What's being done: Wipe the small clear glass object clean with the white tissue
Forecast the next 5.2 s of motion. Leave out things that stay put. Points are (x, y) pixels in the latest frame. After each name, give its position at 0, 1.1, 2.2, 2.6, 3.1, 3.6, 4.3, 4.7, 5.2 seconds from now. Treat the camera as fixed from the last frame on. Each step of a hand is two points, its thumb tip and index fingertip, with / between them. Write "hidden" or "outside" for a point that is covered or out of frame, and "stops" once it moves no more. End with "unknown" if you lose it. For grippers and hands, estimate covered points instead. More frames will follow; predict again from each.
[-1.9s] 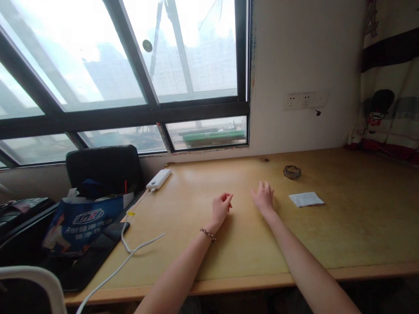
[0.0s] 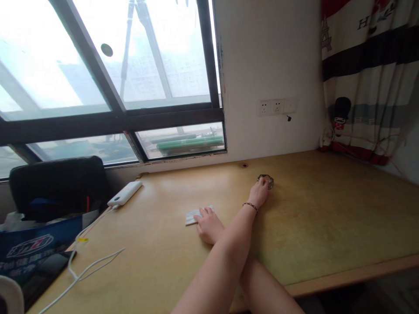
small clear glass ashtray: (266, 181) (162, 194) (157, 195) (154, 197) stops
white tissue: (198, 215) (195, 219) (195, 219) (198, 218) (149, 228) (145, 229) (140, 230) stops
left hand: (270, 192)/(269, 183) (163, 201)/(166, 198) (158, 201)/(157, 192) (215, 228)/(210, 214) (161, 238)/(166, 226) (154, 233)/(161, 231) (214, 205)/(223, 211) (210, 210)/(219, 211) (210, 213)/(219, 213)
right hand: (198, 225)/(196, 220) (195, 228)/(192, 221) (194, 230)/(193, 219) (225, 198)/(222, 198) (233, 198)/(231, 197) (232, 199)/(230, 199) (211, 203)/(212, 219) (201, 210)/(207, 225) (199, 216)/(204, 231)

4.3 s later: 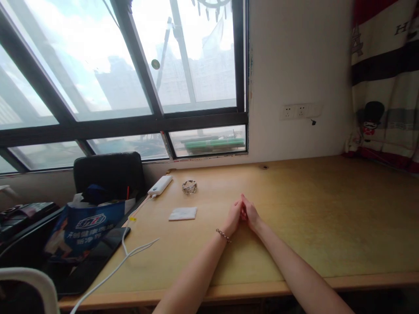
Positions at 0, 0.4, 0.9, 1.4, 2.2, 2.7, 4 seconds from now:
right hand: (241, 196)/(242, 211) (233, 201)/(238, 215) (231, 206)/(235, 220) stops

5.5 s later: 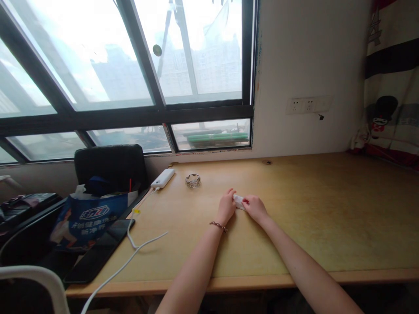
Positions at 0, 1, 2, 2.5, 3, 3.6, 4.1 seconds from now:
small clear glass ashtray: (192, 181) (192, 181) (193, 180) (211, 179) (249, 185) (241, 191) (240, 192)
white tissue: (239, 201) (242, 193) (243, 202) (243, 196) (252, 194) (245, 190) (247, 198)
left hand: (234, 197)/(237, 192) (238, 192)/(240, 189) (197, 187)/(193, 182) (211, 189)/(211, 186) (243, 199)/(243, 187) (240, 200)/(239, 197) (245, 199)/(243, 198)

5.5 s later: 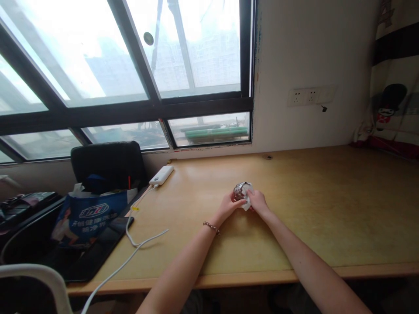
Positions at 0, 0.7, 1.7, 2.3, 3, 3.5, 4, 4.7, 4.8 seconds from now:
white tissue: (247, 196) hidden (246, 197) (245, 200) (243, 197) (242, 206) (247, 197) (241, 201) (240, 202)
left hand: (246, 199)/(245, 192) (245, 199)/(246, 194) (232, 187)/(242, 192) (243, 196)/(246, 189) (237, 191)/(242, 193) (236, 190)/(242, 200) (246, 200)/(247, 189) (240, 194)/(242, 185) (238, 191)/(242, 188)

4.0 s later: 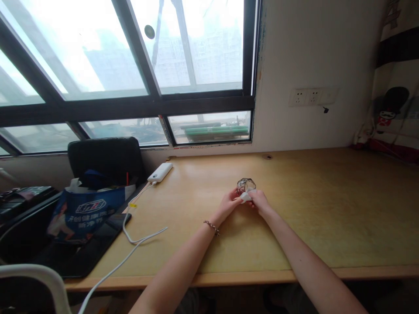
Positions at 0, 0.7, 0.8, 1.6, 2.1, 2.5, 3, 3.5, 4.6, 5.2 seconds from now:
small clear glass ashtray: (246, 188) (241, 192) (241, 192) (243, 189) (242, 192) stops
white tissue: (246, 196) (240, 201) (239, 201) (243, 200) (246, 200) (244, 206) (245, 203) (243, 206) (244, 206) (245, 202)
left hand: (246, 199)/(247, 189) (240, 193)/(242, 185) (237, 191)/(242, 187) unknown

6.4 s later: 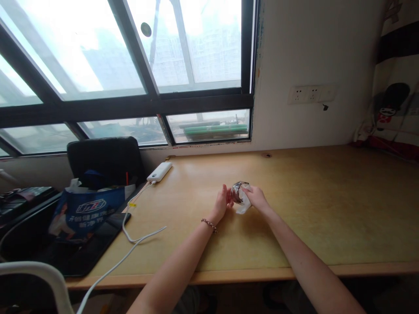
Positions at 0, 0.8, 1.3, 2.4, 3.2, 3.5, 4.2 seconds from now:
small clear glass ashtray: (240, 192) (240, 186) (250, 185) (246, 188) stops
white tissue: (244, 202) (238, 195) (228, 186) (238, 186) (245, 192) (244, 189) (249, 192)
right hand: (243, 189)/(242, 193) (243, 187)/(244, 188) (254, 182)/(253, 184) (251, 181)/(248, 187) stops

